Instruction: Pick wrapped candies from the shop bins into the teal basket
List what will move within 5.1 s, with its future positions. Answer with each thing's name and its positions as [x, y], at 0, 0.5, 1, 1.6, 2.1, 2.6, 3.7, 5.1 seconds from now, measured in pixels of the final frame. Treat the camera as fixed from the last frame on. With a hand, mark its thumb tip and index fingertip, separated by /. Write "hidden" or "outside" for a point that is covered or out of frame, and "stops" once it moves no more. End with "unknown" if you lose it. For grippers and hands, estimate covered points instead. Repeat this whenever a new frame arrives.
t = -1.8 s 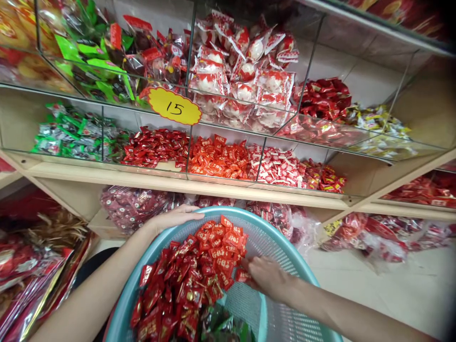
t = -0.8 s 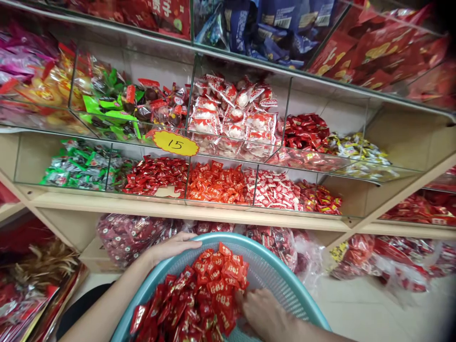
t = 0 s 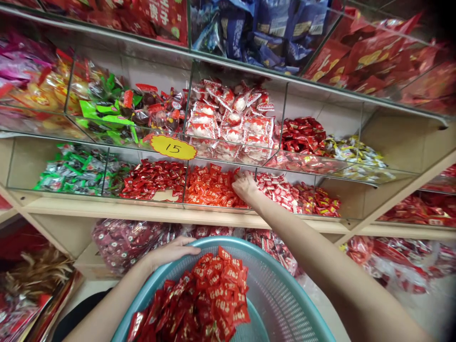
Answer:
teal plastic basket: [224, 306] [226, 326] [222, 313] [225, 303] [223, 292] [223, 314] [221, 303] [220, 330]
orange-red wrapped candy: [236, 177] [239, 212] [213, 267] hidden hidden hidden hidden hidden
orange-red wrapped candy: hidden hidden hidden hidden [229, 190] [221, 249] hidden hidden
orange-red wrapped candy: hidden hidden hidden hidden hidden hidden [228, 194] [226, 258]
right hand: [237, 185]/[236, 188] [242, 213]/[242, 213] [219, 282]/[215, 278] [229, 194]/[228, 192] [230, 196]/[229, 192] [227, 249]/[219, 242] [226, 196]/[229, 195] [231, 250]/[237, 249]

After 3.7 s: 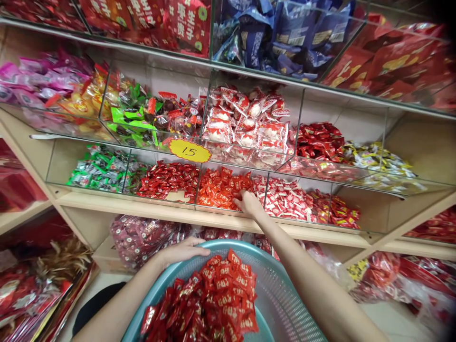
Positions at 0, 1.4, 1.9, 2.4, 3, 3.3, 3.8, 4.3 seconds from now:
teal plastic basket: [229, 307] [228, 334] [228, 331] [231, 307] [232, 298] [233, 312] [233, 321] [233, 322]
orange-red wrapped candy: [238, 198] [235, 261] [234, 264] hidden hidden hidden hidden hidden
orange-red wrapped candy: hidden hidden hidden hidden [234, 200] [239, 216] [252, 271] [250, 271]
right hand: [236, 199]/[238, 199] [240, 254]/[246, 253] [236, 258]/[240, 262] [238, 202]/[233, 199] [237, 201]/[235, 204] [247, 220]/[246, 223] [262, 278]/[263, 279] [260, 275]/[263, 281]

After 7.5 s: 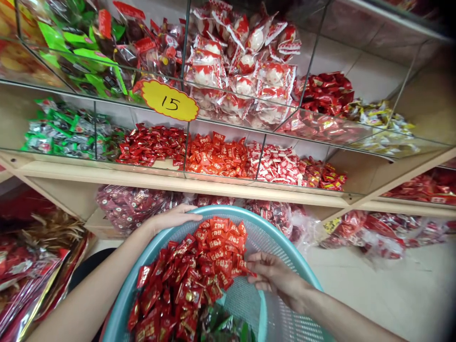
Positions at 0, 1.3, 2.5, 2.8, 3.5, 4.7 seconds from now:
teal plastic basket: [219, 293] [219, 279] [217, 286] [223, 290] [222, 297] [224, 299]
orange-red wrapped candy: [242, 269] [234, 260] hidden hidden hidden hidden
orange-red wrapped candy: hidden hidden [202, 158] [230, 170] [245, 261] [244, 252]
right hand: [247, 266]/[250, 263] [235, 255]/[247, 253] [200, 159]/[206, 162] [223, 176]/[228, 180] [255, 272]/[249, 267] [256, 252]/[253, 254]

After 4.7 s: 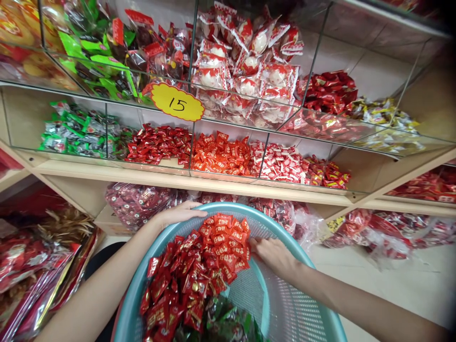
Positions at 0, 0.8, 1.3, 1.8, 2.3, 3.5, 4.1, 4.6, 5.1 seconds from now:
teal plastic basket: [228, 290] [227, 289] [226, 284] [229, 279] [229, 281] [228, 287] [228, 286] [228, 285] [227, 280]
orange-red wrapped candy: hidden hidden hidden hidden [235, 165] [245, 253] [243, 248] [246, 242] hidden
right hand: [258, 248]/[255, 249] [249, 257]/[253, 253] [255, 260]/[260, 255] [237, 167]/[238, 164] [234, 174]/[235, 169] [244, 247]/[249, 249] [245, 252]/[252, 243] [241, 249]/[249, 240] [248, 241]/[251, 233]

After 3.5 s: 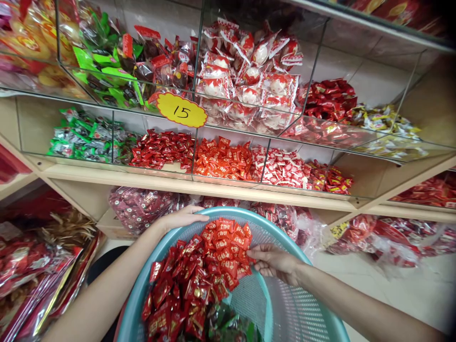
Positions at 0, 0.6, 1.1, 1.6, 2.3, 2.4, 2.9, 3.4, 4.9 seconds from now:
teal plastic basket: [231, 294] [231, 293] [230, 291] [229, 287] [227, 277] [227, 279] [230, 290] [229, 295] [228, 295]
orange-red wrapped candy: [247, 258] [246, 253] [248, 248] hidden hidden hidden hidden hidden hidden
orange-red wrapped candy: hidden hidden hidden hidden hidden [220, 160] [237, 205] [248, 247] [238, 243]
right hand: [247, 253]/[252, 255] [247, 258]/[254, 249] [243, 255]/[251, 246] [251, 246]/[253, 238] [218, 168]/[217, 158] [217, 167]/[217, 159] [245, 215]/[243, 206] [260, 258]/[254, 257] [245, 254]/[238, 252]

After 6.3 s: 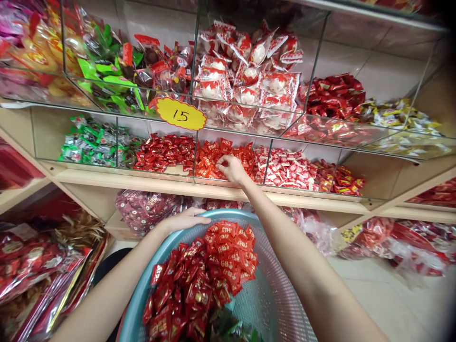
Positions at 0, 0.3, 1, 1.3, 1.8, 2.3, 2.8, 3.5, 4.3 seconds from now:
teal plastic basket: [224, 295] [225, 292] [234, 299] [234, 299] [233, 300] [233, 300] [233, 301] [233, 300] [235, 292]
orange-red wrapped candy: [218, 165] [224, 162] [254, 261] [256, 262] [252, 263] [250, 260] [249, 262] [246, 262] hidden
right hand: [218, 165]/[218, 166] [225, 157]/[227, 159] [257, 251]/[258, 254] [258, 253]/[262, 258] [254, 252]/[259, 259] [252, 252]/[255, 257] [250, 254]/[253, 258] [248, 255]/[254, 255] [225, 172]/[221, 169]

